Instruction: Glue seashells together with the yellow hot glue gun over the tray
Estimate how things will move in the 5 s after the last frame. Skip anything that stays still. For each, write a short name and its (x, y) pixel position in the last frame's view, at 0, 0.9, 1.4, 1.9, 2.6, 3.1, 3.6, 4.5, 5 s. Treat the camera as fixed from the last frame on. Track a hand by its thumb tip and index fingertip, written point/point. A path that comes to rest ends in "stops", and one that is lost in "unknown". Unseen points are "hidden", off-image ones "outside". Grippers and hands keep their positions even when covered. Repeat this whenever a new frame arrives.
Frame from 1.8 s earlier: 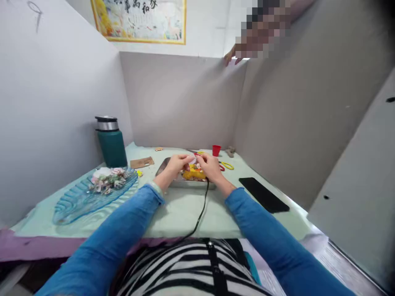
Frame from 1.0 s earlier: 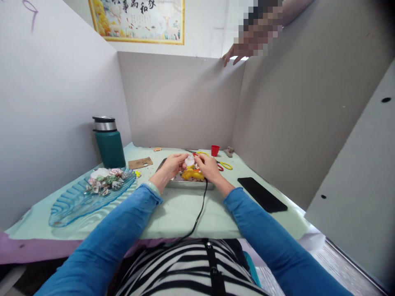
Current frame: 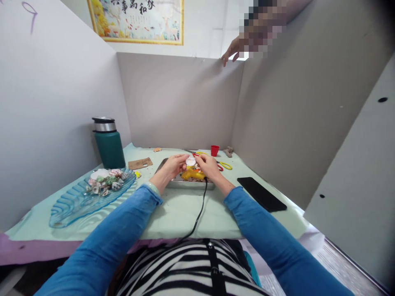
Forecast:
white seashell piece: (191, 161) (192, 163) (193, 161) (191, 160) (191, 161) (189, 162) (189, 164) (184, 160) (180, 154)
left hand: (191, 156)/(190, 158) (193, 160)/(190, 163) (193, 155)/(192, 160) (193, 158)/(190, 160) (192, 159)/(189, 159) (192, 158)/(187, 160) (193, 159)/(188, 162) (187, 156)/(186, 160) (179, 149)/(179, 150)
right hand: (196, 157)/(198, 164) (197, 158)/(199, 165) (198, 156)/(200, 164) (194, 157)/(198, 164) (195, 158)/(197, 162) (194, 159)/(195, 162) (194, 161)/(195, 163) (188, 172)/(194, 170) (191, 174)/(196, 173)

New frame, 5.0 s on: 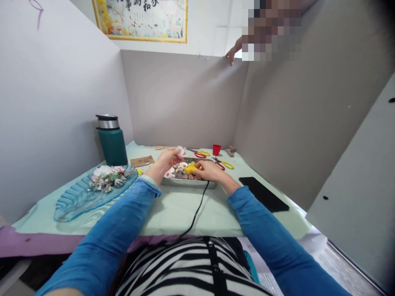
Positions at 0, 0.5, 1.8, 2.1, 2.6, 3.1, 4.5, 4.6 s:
yellow hot glue gun: (193, 169) (214, 145) (201, 153) (201, 152) (201, 152) (200, 153) hidden hidden
left hand: (181, 148)/(180, 148) (191, 147)/(190, 148) (188, 154)/(185, 156) stops
right hand: (192, 172)/(197, 172) (207, 143)/(209, 151) (193, 161)/(199, 166) stops

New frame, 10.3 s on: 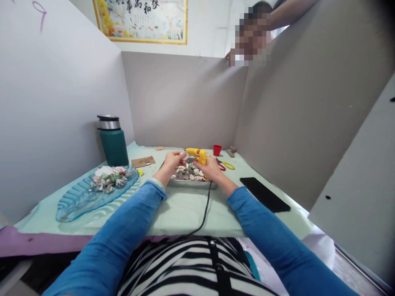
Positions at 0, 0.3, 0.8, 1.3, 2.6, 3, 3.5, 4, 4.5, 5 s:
yellow hot glue gun: (199, 154) (199, 154) (199, 154) (202, 152) (194, 172) stops
white seashell piece: (184, 155) (183, 155) (183, 155) (182, 154) (192, 159) stops
left hand: (188, 153)/(185, 155) (187, 151)/(183, 154) (188, 152)/(183, 155) (186, 152)/(182, 154) (195, 153)/(193, 157) (196, 156)/(193, 157) (194, 154)/(192, 157) stops

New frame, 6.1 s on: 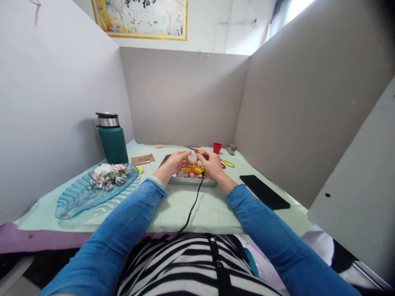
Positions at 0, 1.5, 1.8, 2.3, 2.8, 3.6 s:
left hand: (193, 150)/(193, 154) (195, 154)/(194, 156) (195, 154)/(192, 157) (196, 155)/(193, 155) (196, 155)/(194, 155) (196, 158)/(193, 157)

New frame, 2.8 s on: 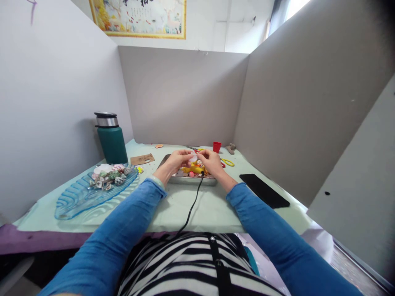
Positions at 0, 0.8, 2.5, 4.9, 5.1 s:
white seashell piece: (193, 157) (193, 159) (91, 200) stops
left hand: (196, 155)/(194, 154) (196, 157)/(192, 156) (191, 157)/(191, 162) (186, 153)/(187, 155) (187, 154)/(187, 155)
right hand: (198, 154)/(199, 157) (198, 156)/(198, 158) (198, 161)/(203, 168) unknown

